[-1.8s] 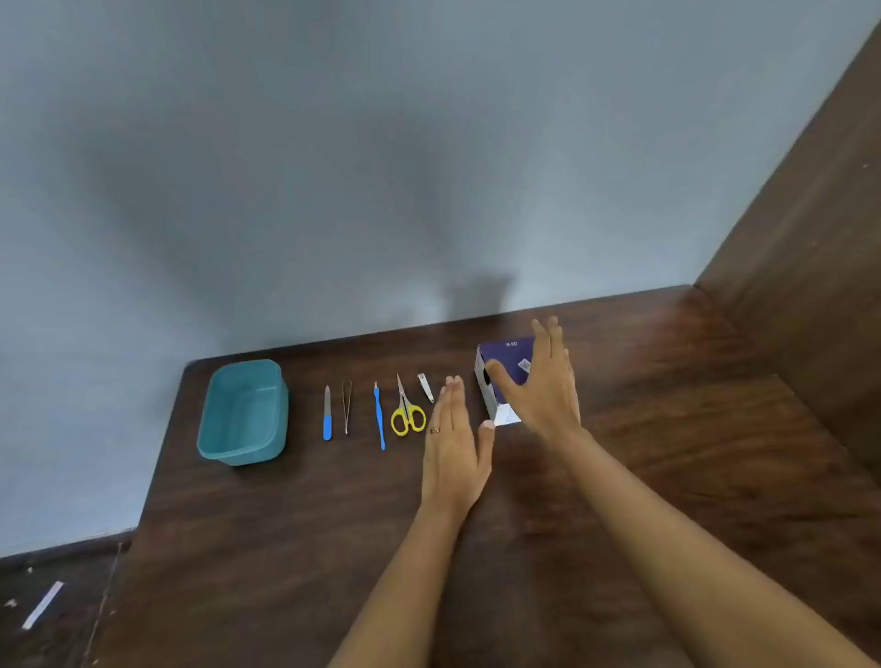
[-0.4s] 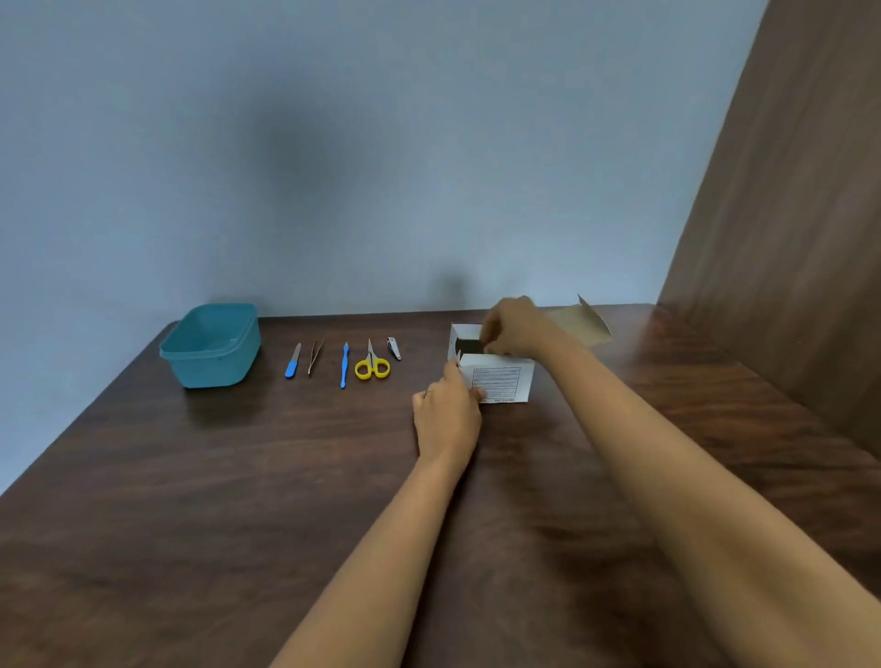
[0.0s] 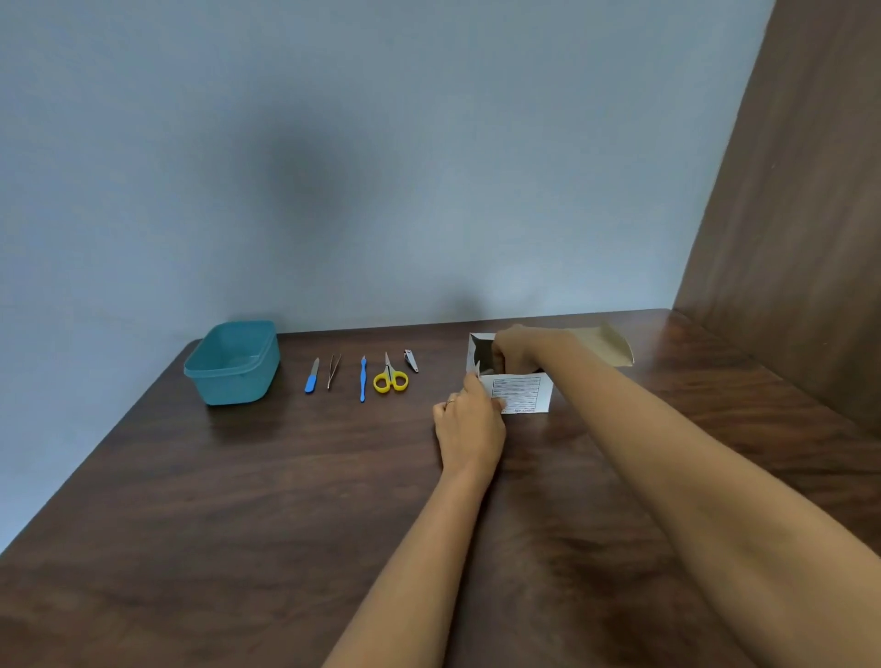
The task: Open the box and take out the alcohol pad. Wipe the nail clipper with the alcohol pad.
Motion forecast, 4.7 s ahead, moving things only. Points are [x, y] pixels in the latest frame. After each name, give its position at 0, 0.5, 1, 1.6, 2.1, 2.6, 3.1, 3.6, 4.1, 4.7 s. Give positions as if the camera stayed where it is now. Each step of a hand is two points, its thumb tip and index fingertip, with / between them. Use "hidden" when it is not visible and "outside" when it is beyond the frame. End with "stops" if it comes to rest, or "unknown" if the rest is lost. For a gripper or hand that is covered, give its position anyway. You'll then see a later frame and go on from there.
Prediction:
small printed alcohol pad packet: hidden hidden [496, 359] [458, 407] [459, 407] [464, 405] [464, 405] [461, 404] [458, 418] [458, 418]
left hand: [494, 391]/[475, 377] [499, 389]/[475, 372] [461, 383]/[454, 367] [453, 418]/[448, 411] [456, 414]/[447, 407] [462, 412]/[453, 407] [458, 412]/[450, 398] [453, 397]/[458, 416] [427, 368]/[417, 392] [407, 354]/[398, 345]
right hand: [506, 370]/[507, 372] [512, 352]/[499, 344] [509, 335]/[502, 318] [490, 409]/[489, 412] [483, 415]/[480, 411] [472, 418]/[475, 410] [491, 416]/[474, 402] [478, 410]/[485, 411] [507, 385]/[514, 391] [502, 386]/[509, 392]

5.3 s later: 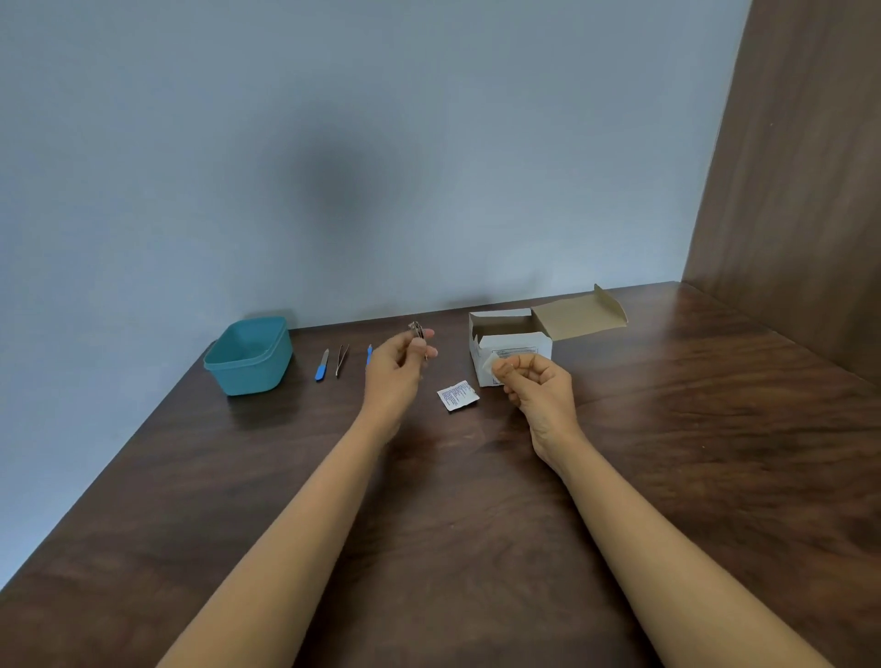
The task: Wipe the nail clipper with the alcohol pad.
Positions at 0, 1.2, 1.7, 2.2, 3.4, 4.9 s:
white alcohol pad: [493, 364] [441, 403] [448, 407] [455, 399] [439, 392] [435, 406]
silver nail clipper: [418, 336] [427, 409] [424, 408] [441, 417] stops
left hand: [417, 338]/[432, 334] [432, 406]/[438, 405] [426, 403]/[430, 396] [442, 413]/[448, 421] [450, 419]/[451, 436] [446, 421]/[454, 430]
right hand: [493, 363]/[502, 370] [449, 405]/[452, 403] [451, 408]/[438, 389] [455, 404]/[482, 392] [437, 394]/[438, 389] [431, 413]/[434, 408]

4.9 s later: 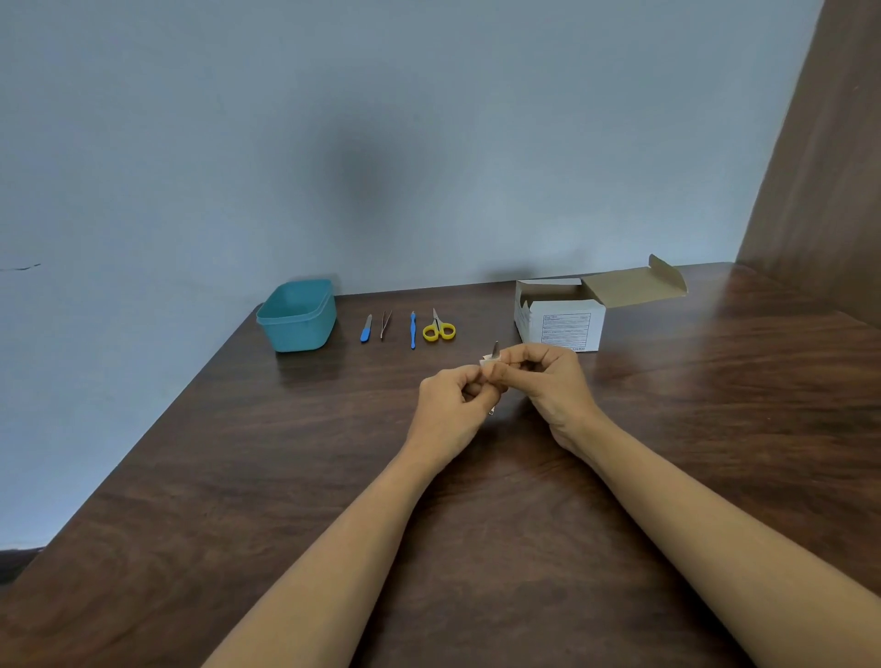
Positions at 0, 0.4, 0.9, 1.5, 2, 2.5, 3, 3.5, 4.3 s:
white alcohol pad: [489, 362] [492, 360] [491, 358] [498, 354] [507, 347] [523, 339] [496, 353] [509, 342] [501, 363]
left hand: [498, 377]/[506, 387] [502, 378]/[492, 404] [500, 377]/[497, 394] [503, 380]/[499, 397] [505, 380]/[502, 397] [503, 373]/[512, 397] [495, 368]/[506, 392] [494, 372]/[510, 389] [491, 376]/[504, 397]
right hand: [484, 369]/[487, 364] [492, 356]/[486, 362] [491, 366]/[491, 342] [493, 357]/[511, 350] [501, 349]/[533, 340] [518, 334]/[553, 334] [493, 362]/[502, 344] [505, 350]/[513, 336] [493, 362]/[509, 357]

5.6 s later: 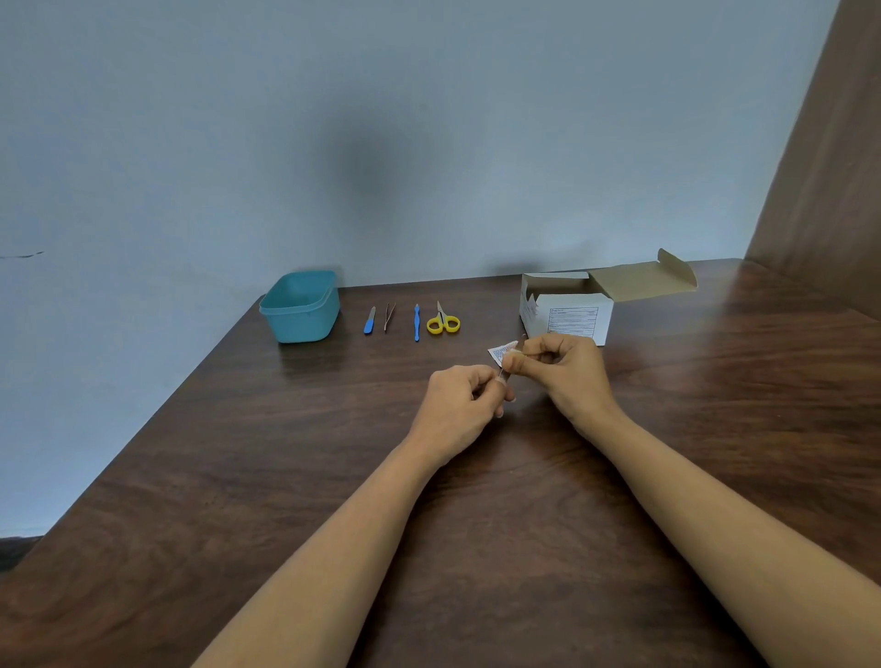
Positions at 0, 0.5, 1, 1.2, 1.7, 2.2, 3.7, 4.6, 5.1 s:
white alcohol pad: [509, 359] [512, 350] [518, 348] [513, 349] [517, 353] [510, 351] [514, 340] [504, 348] [502, 347]
silver nail clipper: [504, 375] [508, 370] [517, 375] [516, 375] [515, 377] [518, 380] [503, 353] [497, 353] [494, 350]
left hand: [499, 376]/[513, 397] [500, 378]/[517, 395] [506, 384]/[520, 403] [506, 382]/[522, 400] [505, 384]/[522, 403] [507, 387]/[520, 406] [496, 363]/[518, 376] stops
right hand: [499, 357]/[507, 357] [513, 342]/[508, 348] [513, 336]/[508, 356] [513, 343]/[508, 351] [508, 356]/[526, 329] [502, 354]/[522, 331] [514, 348]/[513, 330] [500, 348]/[502, 333] [498, 353]/[510, 329]

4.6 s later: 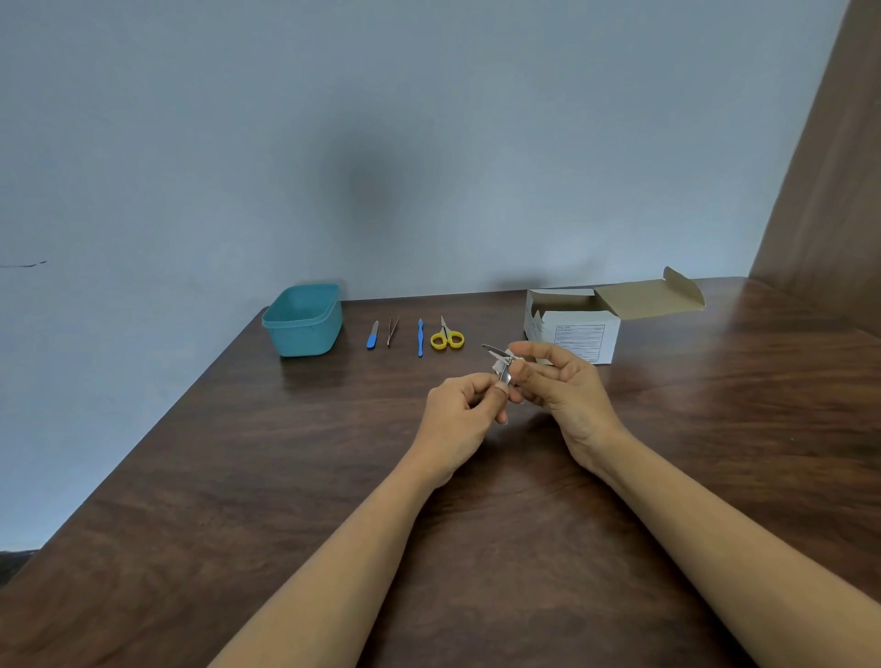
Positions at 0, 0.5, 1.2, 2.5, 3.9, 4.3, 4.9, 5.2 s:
white alcohol pad: [511, 366] [509, 365] [511, 366] [507, 374] [503, 386] [500, 389] [497, 387] [502, 379]
silver nail clipper: [504, 370] [501, 368] [504, 368] [514, 356] [485, 362] stops
left hand: [504, 381]/[525, 397] [504, 381]/[524, 397] [507, 382]/[525, 407] [487, 352]/[503, 384] [494, 362]/[501, 355] [494, 361]/[502, 356] [486, 365]/[498, 354] [493, 361]/[504, 356]
right hand: [507, 366]/[509, 350] [505, 371]/[517, 347] [506, 362]/[545, 360] [515, 357]/[552, 356] [496, 375]/[528, 370] [495, 380]/[530, 366] [495, 380]/[523, 371] [495, 366]/[530, 368]

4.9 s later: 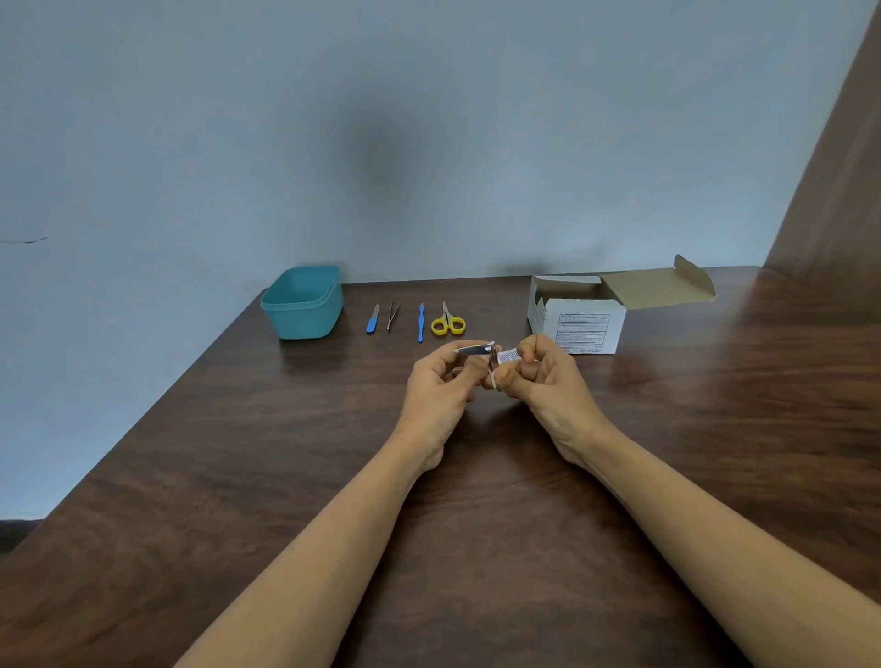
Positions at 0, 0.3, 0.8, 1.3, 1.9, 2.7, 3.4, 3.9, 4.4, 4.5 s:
white alcohol pad: [496, 377] [501, 369] [503, 368] [501, 371] [512, 365] [493, 374] [496, 374] [512, 354] stops
silver nail clipper: [485, 353] [490, 354] [492, 355] [490, 350] [503, 359] [477, 348] [459, 339] [498, 377] [504, 386] [503, 386]
left hand: [485, 354]/[497, 343] [492, 350]/[503, 345] [490, 352]/[502, 345] [494, 348]/[504, 344] [499, 358]/[503, 354] [472, 346]/[487, 344] [457, 339]/[478, 341] [494, 368]/[509, 384] [503, 373]/[516, 394] [504, 375]/[516, 394]
right hand: [494, 370]/[522, 361] [494, 356]/[530, 358] [494, 355]/[525, 364] [497, 355]/[526, 357] [506, 342]/[519, 361] [486, 364]/[516, 358] [495, 356]/[516, 359] [516, 339]/[509, 340] [511, 343]/[511, 345] [511, 345]/[503, 350]

